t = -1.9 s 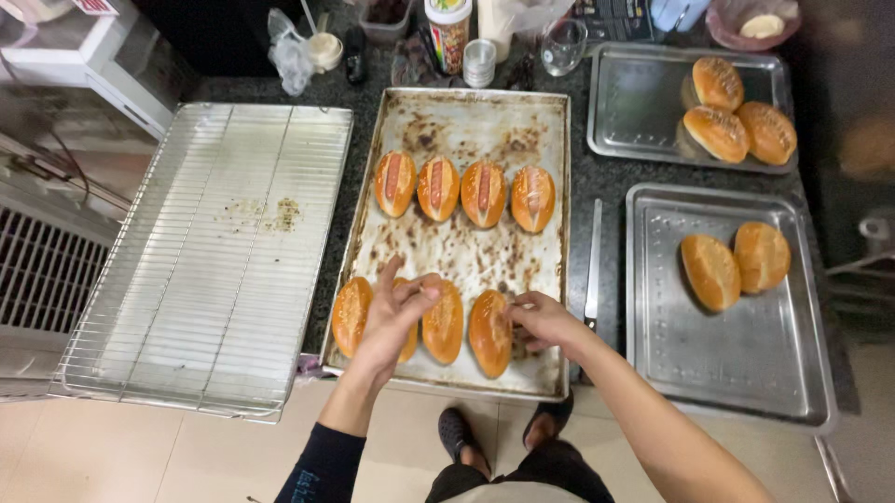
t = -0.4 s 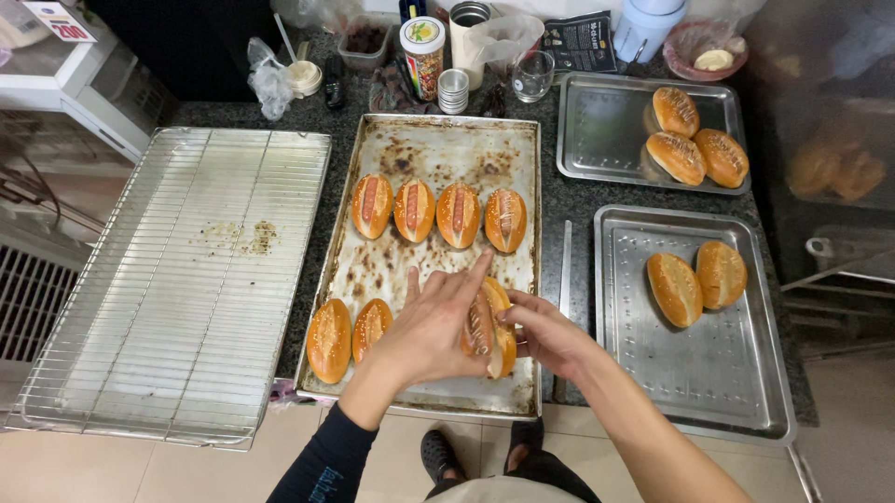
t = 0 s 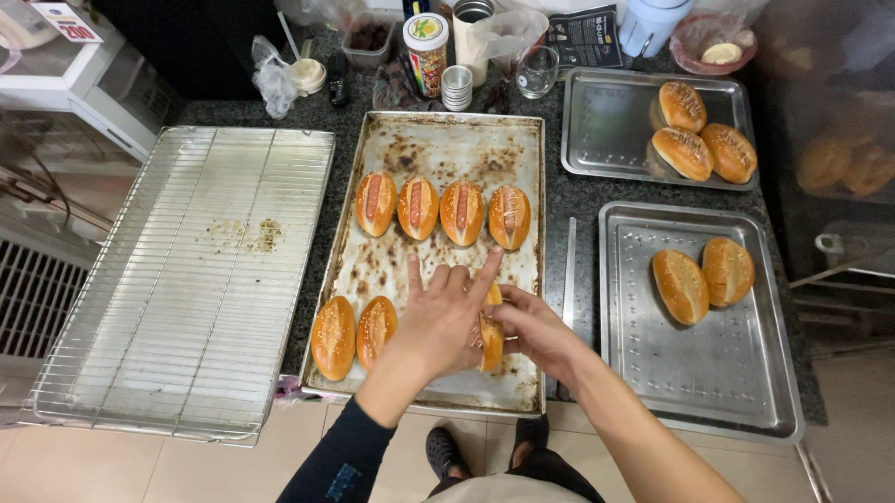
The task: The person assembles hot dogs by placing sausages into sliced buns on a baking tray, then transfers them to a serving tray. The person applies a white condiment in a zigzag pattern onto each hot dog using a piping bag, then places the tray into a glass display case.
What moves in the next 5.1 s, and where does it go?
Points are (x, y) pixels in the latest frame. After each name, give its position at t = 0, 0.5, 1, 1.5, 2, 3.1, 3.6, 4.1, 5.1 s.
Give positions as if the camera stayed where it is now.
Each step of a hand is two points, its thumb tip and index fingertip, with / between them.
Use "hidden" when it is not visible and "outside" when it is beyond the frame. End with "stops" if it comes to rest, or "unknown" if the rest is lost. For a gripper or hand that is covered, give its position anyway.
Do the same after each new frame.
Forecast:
golden sesame bun: (491, 328) (499, 299) (513, 291) stops
golden sesame bun: (421, 337) (421, 337) (421, 337) (421, 337) (421, 337) (421, 337) (421, 337) (421, 337) (441, 314)
sausage with white zigzag: (474, 333) (499, 295) (514, 290) stops
left hand: (476, 359)/(492, 247) (462, 323)/(451, 272) (499, 303)/(495, 278) (436, 305)/(437, 269) (403, 310)/(401, 269) (614, 306)/(614, 279) (586, 320)/(582, 291) (477, 309)/(476, 280) (433, 335)/(417, 278)
right hand: (489, 310)/(485, 291) (518, 287)/(521, 276) (535, 281)/(536, 274) (524, 255)/(524, 252) (510, 279)/(510, 278) (683, 324)/(694, 312) (679, 319)/(695, 313) (662, 316)/(694, 305) (453, 309)/(463, 295)

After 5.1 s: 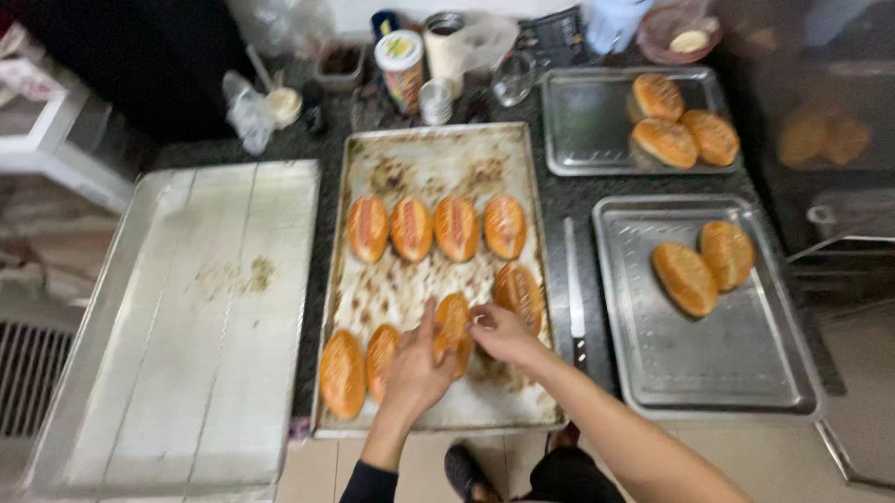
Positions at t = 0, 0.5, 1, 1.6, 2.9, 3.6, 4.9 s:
golden sesame bun: (664, 142) (664, 142) (675, 126) (687, 144) (491, 274) (487, 286) (648, 327)
sausage with white zigzag: (667, 136) (667, 136) (676, 123) (671, 150) (473, 284) (467, 296) (527, 275)
left hand: (451, 353)/(427, 297) (641, 183)/(611, 147) (707, 146)/(663, 96) (707, 175)/(661, 97) (480, 310)/(464, 211) (466, 326)/(455, 222) (505, 281)/(523, 233)
right hand: (466, 324)/(472, 307) (747, 175)/(734, 172) (798, 170)/(779, 169) (737, 157)/(716, 150) (499, 281)/(496, 239) (491, 286)/(489, 248) (662, 323)/(663, 307)

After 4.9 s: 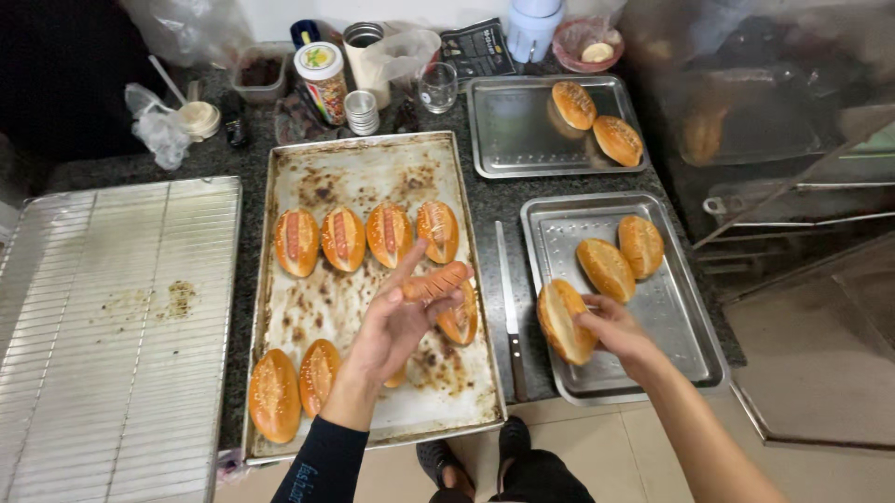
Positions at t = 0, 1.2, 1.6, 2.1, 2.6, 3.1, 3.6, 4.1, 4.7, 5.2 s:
golden sesame bun: (396, 373) (386, 334) (378, 335) (375, 326) (394, 331) (392, 330) (380, 296) (399, 297) (400, 307) (400, 307)
golden sesame bun: (320, 376) (320, 376) (320, 376) (320, 376) (320, 376) (320, 376) (320, 376) (320, 376) (320, 376) (309, 351)
golden sesame bun: (565, 321) (579, 306) stops
sausage with white zigzag: (434, 282) (306, 355) (304, 346) (359, 315) (364, 340) (364, 337) (380, 290) (399, 293) stops
left hand: (398, 291)/(426, 240) (337, 358)/(280, 303) (327, 357)/(281, 296) (374, 349)/(322, 253) (369, 353)/(357, 257) (378, 351)/(373, 253) (353, 315)/(352, 293) (377, 298)/(379, 294) (284, 321)/(276, 302) (337, 378)/(288, 330)
right hand: (577, 316)/(580, 301) (388, 327)/(407, 315) (371, 325)/(386, 313) (383, 312)/(392, 292) (396, 318)/(390, 302) (388, 314)/(385, 296) (400, 288)/(405, 268) (424, 292)/(423, 283) (375, 279)/(365, 267) (344, 321)/(349, 299)

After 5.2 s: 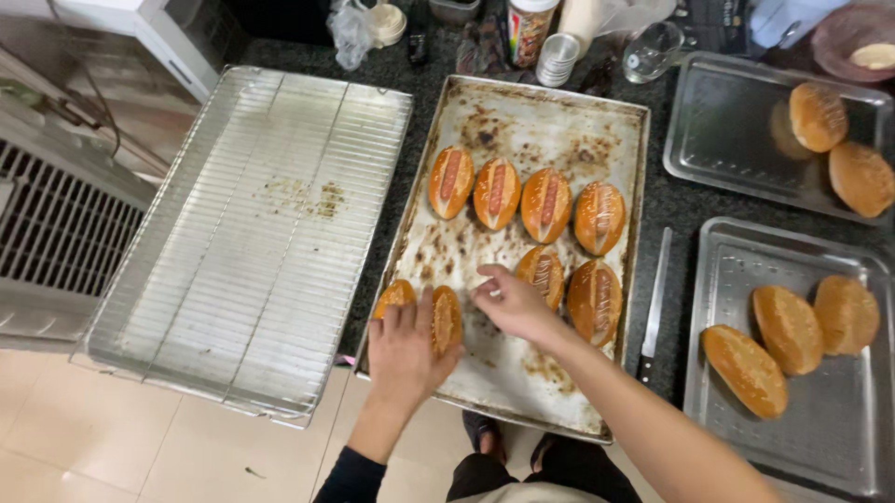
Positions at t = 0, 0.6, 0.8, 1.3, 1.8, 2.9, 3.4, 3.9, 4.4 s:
golden sesame bun: (443, 320) (467, 298) (474, 291) stops
golden sesame bun: (818, 116) (818, 116) (818, 116) (849, 103) (851, 92) (675, 241) (563, 285) (579, 297) (849, 396)
sausage with white zigzag: (826, 110) (826, 110) (826, 110) (851, 102) (837, 85) (627, 248) (547, 277) (557, 270) (678, 310)
left hand: (456, 352)/(425, 288) (531, 268)/(517, 189) (681, 189)/(670, 125) (872, 114)/(806, 67) (880, 110)/(819, 44) (634, 283)/(704, 166) (548, 326)/(584, 191) (562, 326)/(543, 178) (722, 331)/(662, 259)
right hand: (476, 295)/(482, 272) (712, 213)/(693, 206) (870, 203)/(842, 195) outside outside (653, 232)/(649, 197) (579, 263)/(583, 224) (595, 278)/(593, 242) (862, 390)/(864, 373)

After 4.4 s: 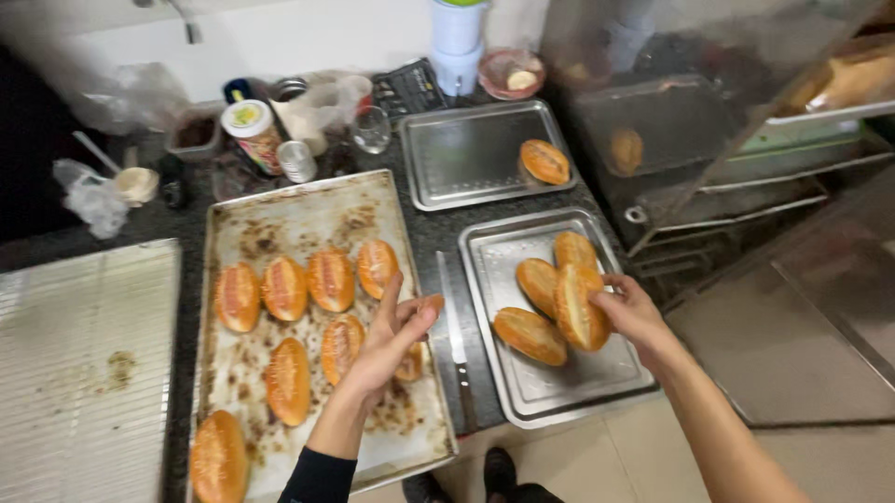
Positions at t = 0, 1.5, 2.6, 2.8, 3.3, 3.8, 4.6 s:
golden sesame bun: (288, 380) (287, 374) (244, 393) (250, 395) (268, 402) (275, 406) (272, 375)
golden sesame bun: (580, 306) (592, 331) stops
sausage with white zigzag: (424, 306) (167, 422) (187, 398) (195, 398) (209, 409) (226, 417) (269, 369)
left hand: (429, 309)/(396, 273) (203, 450)/(116, 378) (215, 438)/(139, 333) (215, 437)/(147, 328) (226, 448)/(201, 335) (229, 458)/(236, 342) (200, 407)/(169, 342)
right hand: (595, 296)/(599, 282) (286, 377)/(310, 362) (253, 380)/(258, 371) (260, 381)/(263, 368) (268, 384)/(269, 374) (271, 386)/(270, 376) (281, 362)/(293, 342)

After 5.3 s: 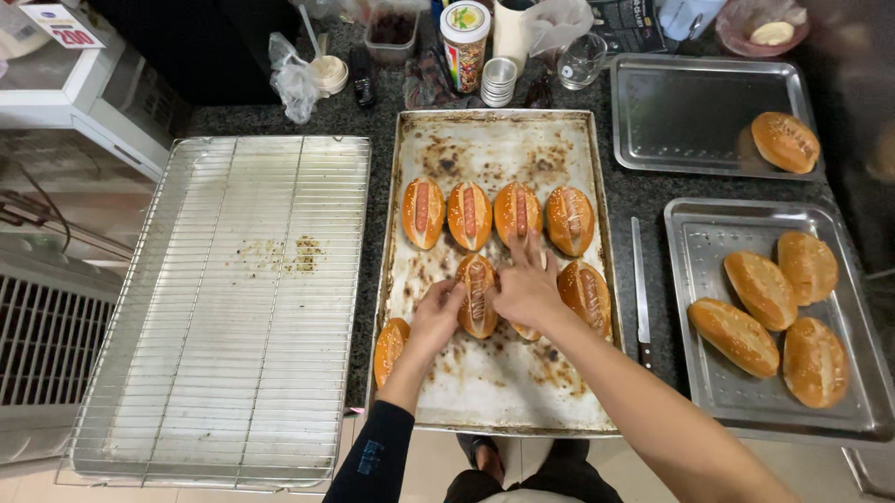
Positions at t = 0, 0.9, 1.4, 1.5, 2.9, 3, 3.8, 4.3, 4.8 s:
golden sesame bun: (390, 351) (409, 309) stops
golden sesame bun: (785, 142) (785, 142) (785, 142) (785, 142) (636, 189) (604, 215) (529, 266) (535, 269) (539, 280)
sausage with white zigzag: (793, 137) (793, 137) (793, 137) (793, 137) (640, 188) (605, 214) (530, 264) (524, 270) (527, 301)
left hand: (463, 284)/(457, 280) (426, 340)/(380, 278) (593, 230)/(575, 176) (653, 215)/(644, 158) (652, 197)/(625, 165) (612, 213)/(594, 183) (511, 271)/(505, 239) (549, 306)/(522, 222) (547, 345)/(537, 233)
right hand: (489, 292)/(498, 274) (484, 268)/(483, 250) (743, 202)/(730, 190) (794, 177)/(787, 168) (666, 220)/(709, 147) (656, 222)/(656, 177) (568, 264)/(546, 244) (563, 270)/(551, 246) (557, 284)/(545, 258)

